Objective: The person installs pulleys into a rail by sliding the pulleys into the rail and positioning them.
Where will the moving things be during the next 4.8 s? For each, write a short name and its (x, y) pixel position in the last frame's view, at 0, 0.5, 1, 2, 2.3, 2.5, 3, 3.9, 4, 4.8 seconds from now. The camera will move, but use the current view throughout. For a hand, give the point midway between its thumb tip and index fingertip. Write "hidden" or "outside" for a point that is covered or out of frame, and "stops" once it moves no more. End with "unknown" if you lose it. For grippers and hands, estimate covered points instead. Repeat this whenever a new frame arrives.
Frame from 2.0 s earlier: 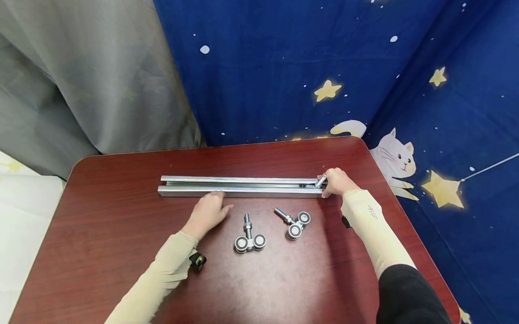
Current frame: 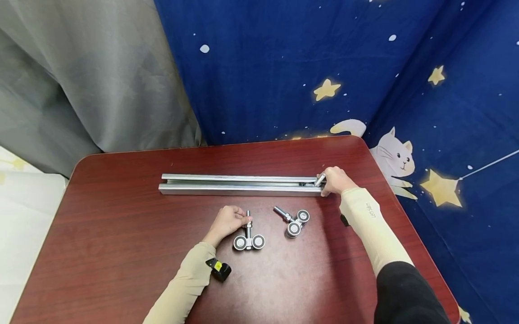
metal four-wheel pulley with bolt: (249, 237) (249, 242) (251, 254) (250, 224) (249, 213) (249, 211) (249, 212) (247, 210) (245, 208) (208, 205)
left hand: (244, 219) (244, 224) (246, 249) (243, 221) (242, 208) (242, 207) (243, 207) (241, 203) (239, 202) (198, 195)

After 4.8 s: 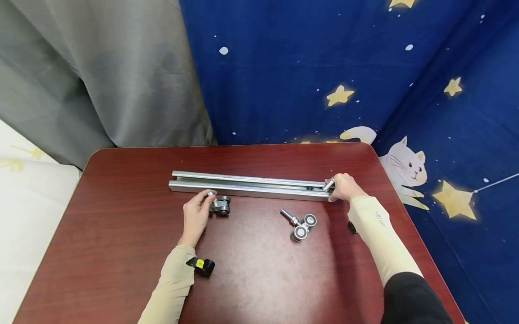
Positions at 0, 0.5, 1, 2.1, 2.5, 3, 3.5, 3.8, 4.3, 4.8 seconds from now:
metal four-wheel pulley with bolt: (218, 204) (192, 201) (176, 199) (153, 191) (157, 183) (161, 181) (167, 180) (171, 179) (176, 177) (186, 177)
left hand: (209, 193) (180, 190) (161, 189) (138, 179) (140, 171) (145, 168) (153, 168) (157, 168) (167, 167) (175, 168)

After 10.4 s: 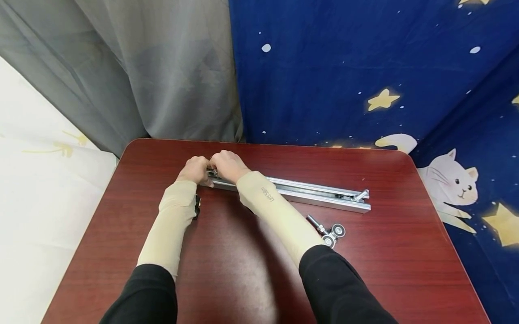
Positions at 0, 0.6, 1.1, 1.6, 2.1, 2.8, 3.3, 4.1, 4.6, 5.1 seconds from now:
metal four-wheel pulley with bolt: (215, 173) (225, 173) (235, 175) (245, 177) (254, 179) (263, 181) (270, 182) (277, 183) stops
right hand: (213, 169) (223, 171) (233, 172) (244, 173) (253, 175) (262, 177) (271, 178) (276, 179) (274, 179) (307, 170)

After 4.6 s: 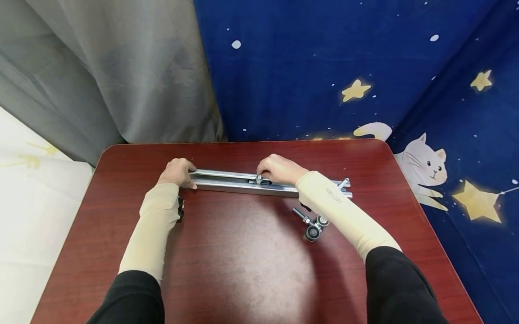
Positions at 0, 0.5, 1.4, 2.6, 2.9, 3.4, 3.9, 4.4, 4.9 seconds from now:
left hand: (190, 178) (190, 178) (190, 178) (191, 178) (190, 178) (207, 179) (258, 200) (288, 207) (295, 211)
right hand: (256, 176) (287, 164) (341, 183) (338, 192) stops

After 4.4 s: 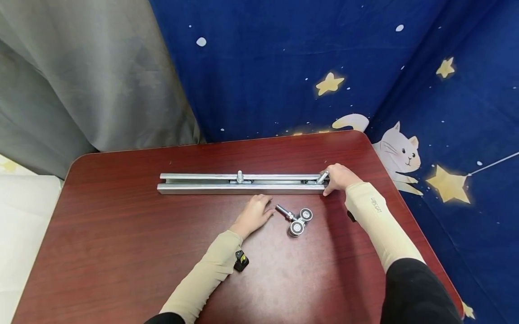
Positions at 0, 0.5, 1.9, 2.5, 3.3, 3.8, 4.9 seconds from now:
left hand: (269, 204) (276, 208) (277, 210) (283, 210) (299, 214) (300, 217) (295, 215)

